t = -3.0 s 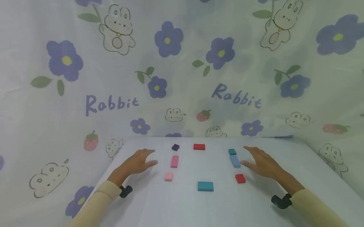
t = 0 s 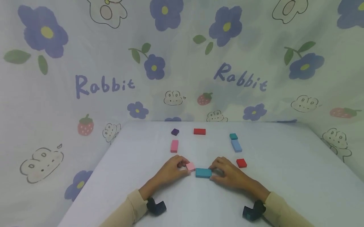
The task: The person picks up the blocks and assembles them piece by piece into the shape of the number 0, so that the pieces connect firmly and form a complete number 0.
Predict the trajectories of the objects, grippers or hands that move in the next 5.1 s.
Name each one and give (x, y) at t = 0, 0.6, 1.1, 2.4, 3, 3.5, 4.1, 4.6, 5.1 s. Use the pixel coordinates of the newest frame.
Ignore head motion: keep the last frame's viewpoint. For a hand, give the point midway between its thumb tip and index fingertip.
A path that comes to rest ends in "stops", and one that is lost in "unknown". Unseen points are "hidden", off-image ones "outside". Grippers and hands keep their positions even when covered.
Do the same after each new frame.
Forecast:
small red square block: (242, 163) (242, 163) (242, 163) (242, 163) (242, 163) (241, 162) (224, 162) (216, 162) (214, 165)
right hand: (204, 176) (204, 176) (204, 176) (219, 161) (239, 163) (238, 164) (221, 165) (214, 165) (212, 168)

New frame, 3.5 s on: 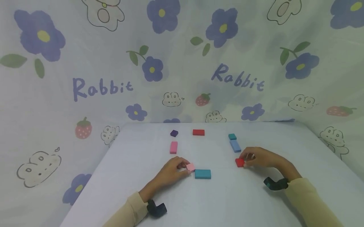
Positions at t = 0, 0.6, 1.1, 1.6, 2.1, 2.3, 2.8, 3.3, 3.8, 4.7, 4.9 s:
small red square block: (240, 162) (223, 162) (215, 162) (214, 165) stops
right hand: (237, 164) (221, 165) (213, 165) (211, 169) (211, 170) (211, 170) (211, 170) (211, 171) (211, 171) (214, 163) (223, 153)

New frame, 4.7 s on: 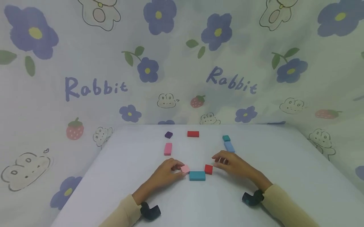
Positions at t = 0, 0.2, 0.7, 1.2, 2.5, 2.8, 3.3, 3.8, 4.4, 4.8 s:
light blue rectangular block: (229, 146) (229, 146) (229, 146) (228, 147) (208, 154) (206, 156) stops
right hand: (209, 164) (218, 154) (225, 147) (226, 148) (205, 155) (203, 157) stops

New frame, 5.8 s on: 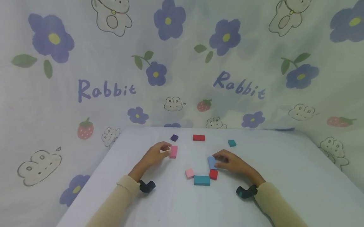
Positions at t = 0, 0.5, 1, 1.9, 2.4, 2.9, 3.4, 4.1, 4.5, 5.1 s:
pink rectangular block: (173, 151) (174, 152) (174, 152) (178, 150) (186, 156) (187, 160) stops
left hand: (164, 150) (166, 152) (166, 152) (172, 152) (178, 159) (180, 162) (181, 164) stops

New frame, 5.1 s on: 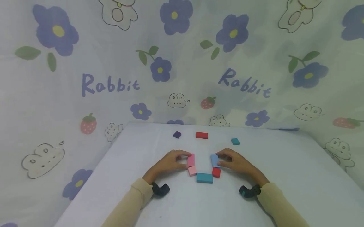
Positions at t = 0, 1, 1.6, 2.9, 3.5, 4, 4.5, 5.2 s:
small dark purple square block: (177, 134) (177, 134) (177, 134) (178, 136) (187, 142) (191, 146) (193, 148) (193, 149)
left hand: (183, 162) (171, 147) (167, 137) (169, 136) (178, 142) (182, 146) (184, 148) (185, 149)

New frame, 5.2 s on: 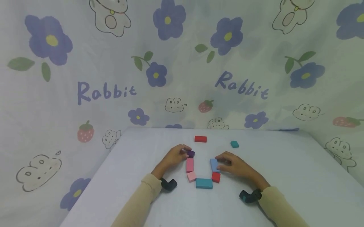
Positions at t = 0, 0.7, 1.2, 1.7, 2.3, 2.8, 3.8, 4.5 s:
small teal square block: (235, 144) (235, 144) (235, 144) (235, 144) (235, 144) (235, 144) (234, 144) (220, 146)
right hand: (210, 165) (210, 165) (210, 165) (210, 165) (210, 164) (221, 150) (231, 145) (217, 147)

